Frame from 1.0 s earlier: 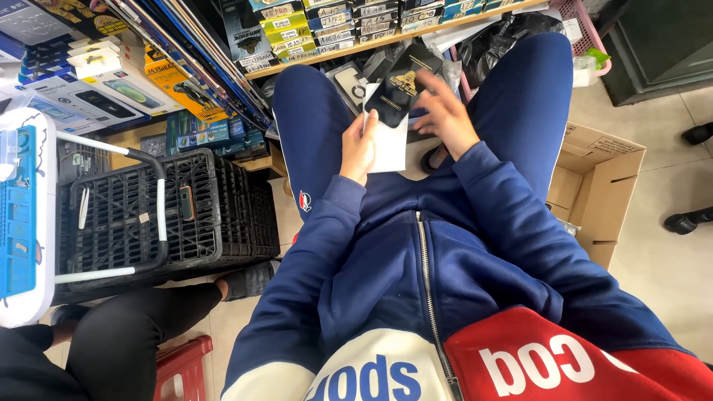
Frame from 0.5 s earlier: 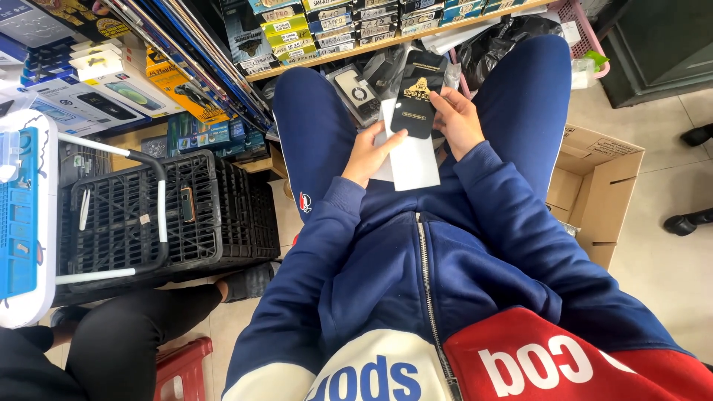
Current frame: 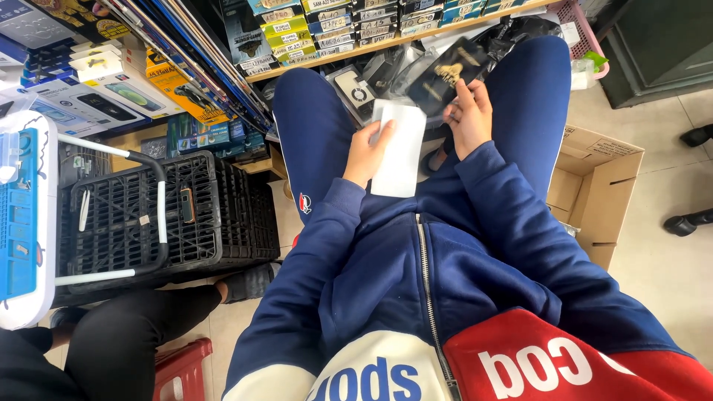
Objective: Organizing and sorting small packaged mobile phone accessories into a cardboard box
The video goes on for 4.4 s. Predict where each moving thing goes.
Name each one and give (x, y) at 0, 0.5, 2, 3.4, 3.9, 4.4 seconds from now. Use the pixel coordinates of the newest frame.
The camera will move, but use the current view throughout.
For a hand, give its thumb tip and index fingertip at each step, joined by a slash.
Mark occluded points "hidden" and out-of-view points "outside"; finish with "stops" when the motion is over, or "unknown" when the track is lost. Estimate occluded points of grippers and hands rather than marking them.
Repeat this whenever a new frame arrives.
black screen protector with gold logo: (448, 76) (434, 73) hidden hidden hidden hidden
white packaging sleeve: (398, 149) (400, 150) (396, 146) (546, 225) (567, 234) (567, 234)
left hand: (395, 121)/(397, 124) (394, 121)/(403, 128) (388, 117)/(392, 130) (395, 122)/(410, 126) (382, 131)/(393, 119) (389, 133)/(396, 114)
right hand: (458, 83)/(461, 90) (443, 83)/(450, 93) (412, 112)/(408, 110) (564, 238)/(574, 233) (590, 158)/(602, 148) (425, 103)/(424, 100)

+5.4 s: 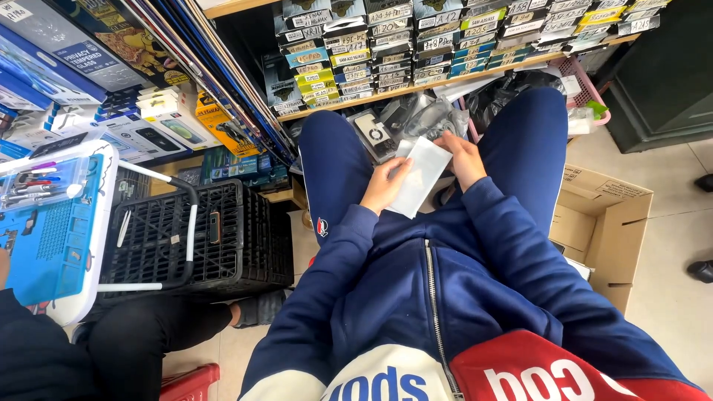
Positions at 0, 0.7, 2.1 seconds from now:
right hand: (446, 132)/(435, 143) (435, 144)/(432, 149) (447, 130)/(448, 132)

